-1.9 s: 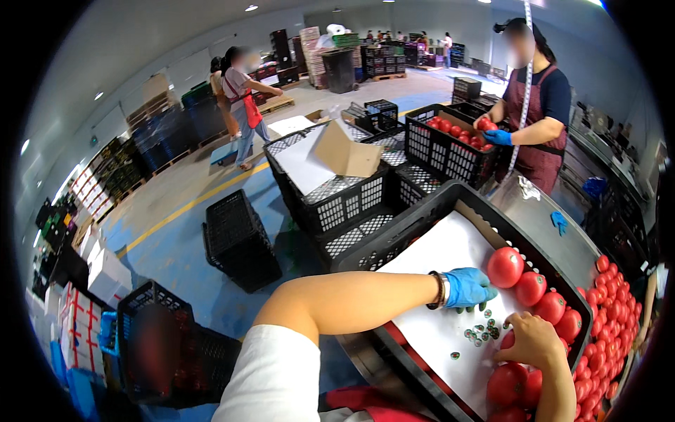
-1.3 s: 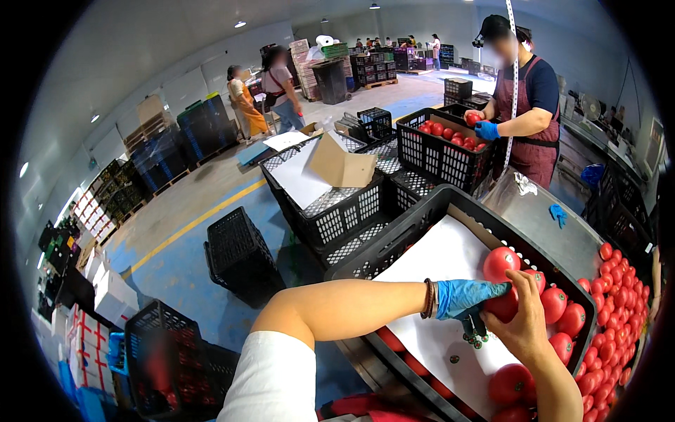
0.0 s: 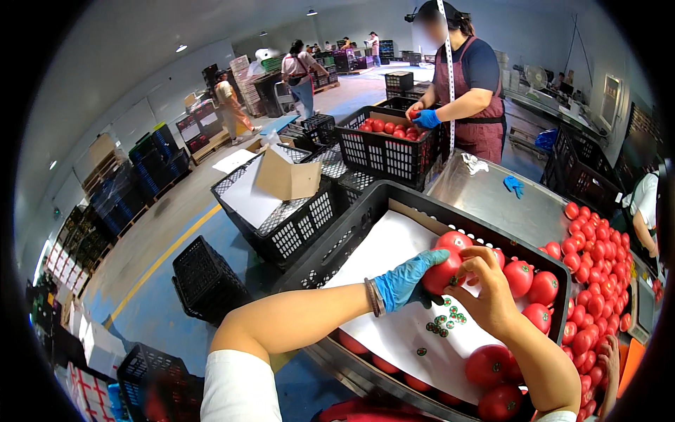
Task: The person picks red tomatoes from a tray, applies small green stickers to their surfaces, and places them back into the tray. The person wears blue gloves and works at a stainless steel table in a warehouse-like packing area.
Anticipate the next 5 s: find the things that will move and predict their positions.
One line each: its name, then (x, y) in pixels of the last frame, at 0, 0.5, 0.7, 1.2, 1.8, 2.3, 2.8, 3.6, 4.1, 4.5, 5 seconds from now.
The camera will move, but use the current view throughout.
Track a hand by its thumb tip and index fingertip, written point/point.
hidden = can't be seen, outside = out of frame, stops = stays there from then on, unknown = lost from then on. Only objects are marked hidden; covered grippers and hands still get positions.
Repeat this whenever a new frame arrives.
small round green sticker: (455, 281) (454, 278) (454, 277) (453, 275) (441, 300) (450, 313) hidden hidden hidden hidden hidden
left hand: (445, 246)/(457, 261) (447, 249)/(458, 267) (447, 249)/(459, 267) (444, 247)/(455, 267) (433, 242)/(446, 261) (421, 232)/(441, 265) (424, 237)/(443, 268) (435, 242)/(451, 260) (419, 230)/(443, 268) (421, 238)/(435, 280) (420, 235)/(435, 273)
right hand: (448, 293)/(460, 274) (457, 283)/(462, 278) (459, 284)/(461, 278) (458, 282)/(460, 269) (448, 307)/(455, 300) (456, 314)/(462, 306) (468, 309)/(469, 299) (458, 268)/(453, 253) (467, 256)/(453, 246) (473, 245)/(451, 252) (470, 247)/(444, 260)

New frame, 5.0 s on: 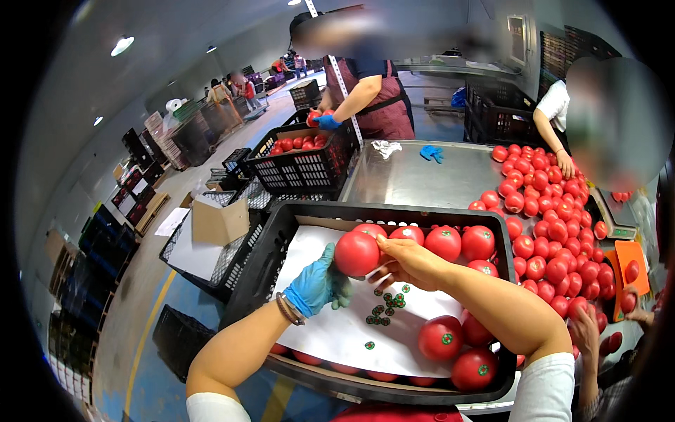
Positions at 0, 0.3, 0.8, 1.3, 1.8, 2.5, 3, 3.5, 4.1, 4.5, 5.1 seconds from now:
red tomato: (358, 253) (366, 248) (561, 244) hidden hidden hidden hidden hidden hidden hidden hidden
red tomato: (369, 231) (369, 231) (369, 231) (369, 247) (370, 265) (359, 277) (357, 266) stops
small round green sticker: hidden hidden (369, 233) (374, 239) (380, 259) (373, 275) (373, 264) stops
left hand: (328, 240)/(358, 269) (325, 245)/(352, 273) (328, 252)/(316, 224) (381, 262)/(360, 224) (379, 285)/(366, 237) (371, 298)/(361, 249) (367, 284)/(354, 237) stops
right hand: (379, 234)/(362, 254) (359, 246)/(362, 223) (570, 229)/(556, 229) (390, 233)/(385, 216) (385, 271)/(375, 255) (381, 286)/(374, 274) (371, 277)/(381, 261) (370, 276)/(379, 260) (370, 278)/(379, 263) (370, 275)/(379, 260) (371, 277)/(379, 265)

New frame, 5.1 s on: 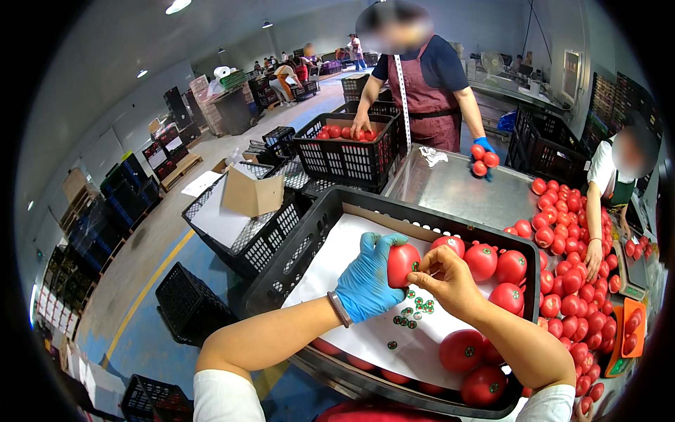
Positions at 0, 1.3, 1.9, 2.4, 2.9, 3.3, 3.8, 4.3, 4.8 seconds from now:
red tomato: (403, 265) (396, 270) (400, 266) (404, 269) (407, 265) (402, 266) (399, 255) (405, 257) (422, 260)
small round green sticker: (416, 267) (419, 303) hidden hidden hidden hidden hidden hidden hidden
left hand: (406, 286)/(400, 238) (404, 291)/(391, 249) (411, 285)/(389, 246) (418, 288)/(395, 252) (400, 245)/(409, 256) (386, 226)/(416, 257) (377, 224)/(407, 250) (401, 240)/(416, 252) (402, 249)/(398, 274)
right hand: (409, 278)/(418, 268) (427, 314)/(429, 312) (418, 299)/(430, 270) (412, 302)/(421, 260) (405, 297)/(418, 240) (402, 297)/(415, 238) (430, 244)/(409, 271) (435, 238)/(408, 262) (447, 226)/(414, 239)

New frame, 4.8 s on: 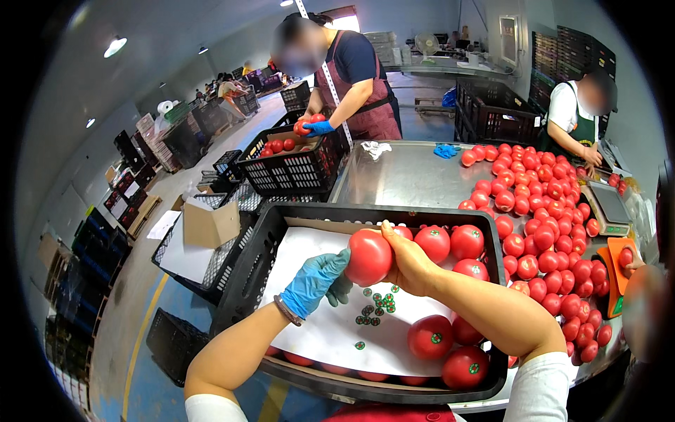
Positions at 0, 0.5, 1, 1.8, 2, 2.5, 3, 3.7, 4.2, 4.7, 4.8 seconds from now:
red tomato: (368, 257) (364, 260) (350, 254) hidden hidden hidden hidden hidden hidden hidden hidden
red tomato: (430, 337) (430, 337) (430, 337) (430, 338) (423, 324) (362, 278) (375, 284) (342, 255) (357, 269) (396, 271) (412, 233)
small round green sticker: (436, 339) (436, 339) (435, 339) (433, 339) (426, 325) (365, 284) (381, 285) (397, 341) stops
left hand: (343, 251)/(349, 276) (376, 295)/(356, 230) (318, 233)/(351, 241) (415, 365)/(438, 310) (418, 349)/(425, 293) (372, 303)/(359, 243) (379, 316)/(370, 254) (331, 237)/(355, 252) (343, 234)/(379, 256) (346, 255)/(368, 296) (346, 263)/(361, 306)
right hand: (386, 218)/(357, 238) (389, 217)/(353, 261) (350, 274)/(356, 227) (541, 220)/(530, 217) (457, 289)/(453, 278) (373, 289)/(378, 277) (383, 292)/(387, 281) (400, 344)/(402, 337) (380, 285)/(380, 240) (378, 267)/(370, 261) (417, 232)/(404, 226)

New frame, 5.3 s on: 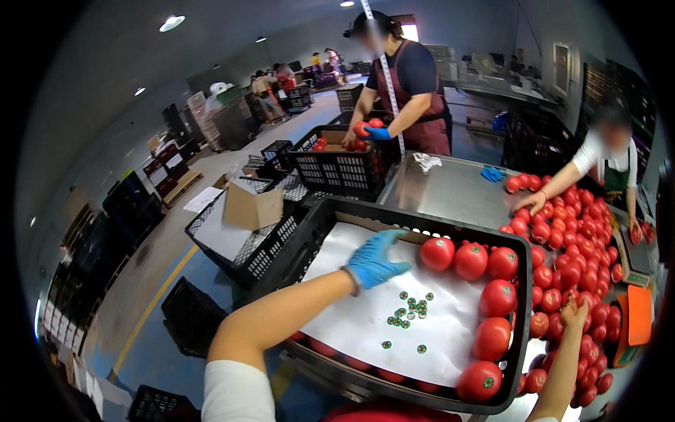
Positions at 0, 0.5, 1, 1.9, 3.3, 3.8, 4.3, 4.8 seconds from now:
red tomato: (437, 253) (429, 254) (393, 278) (398, 283) (391, 273) (379, 260) (396, 270) (417, 270)
small round green sticker: (440, 244) (434, 246) (398, 278) (406, 281) (403, 286) (409, 333) stops
left hand: (407, 268)/(401, 234) (433, 269)/(423, 237) (398, 297)/(393, 254) (401, 302)/(398, 255) (399, 293)/(389, 252) (364, 231)/(391, 258) (391, 250)/(406, 271) (382, 255)/(392, 290)
right hand: (582, 288)/(574, 284) (465, 247)/(463, 233) (396, 293)/(406, 269) (400, 299)/(415, 278) (411, 292)/(413, 287) (409, 323)/(415, 308) (412, 267)/(403, 259) (408, 255)/(398, 261)

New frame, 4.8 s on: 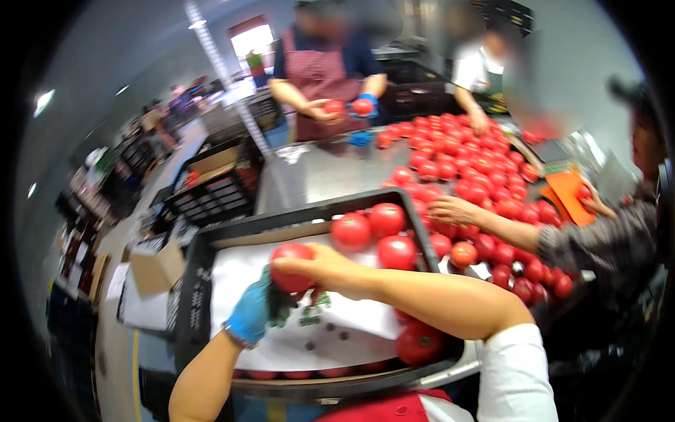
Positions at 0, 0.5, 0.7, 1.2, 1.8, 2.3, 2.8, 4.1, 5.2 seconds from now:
red tomato: (292, 267) (459, 229) (485, 262) hidden hidden hidden hidden hidden hidden
red tomato: (420, 343) (420, 343) (420, 343) (431, 340) (296, 283) (292, 276) stops
left hand: (266, 262)/(293, 291) (319, 321)/(319, 315) (348, 345)/(351, 317) (409, 349)/(441, 308) (320, 307)/(290, 251) (307, 298)/(285, 248) (306, 295)/(282, 245) stops
right hand: (279, 256)/(282, 262) (471, 220)/(454, 221) (498, 251)/(480, 254) (483, 228)/(473, 228) (302, 302)/(303, 263) (299, 299)/(304, 267) (298, 298)/(299, 264) (298, 292)/(298, 266) (299, 292)/(303, 269)

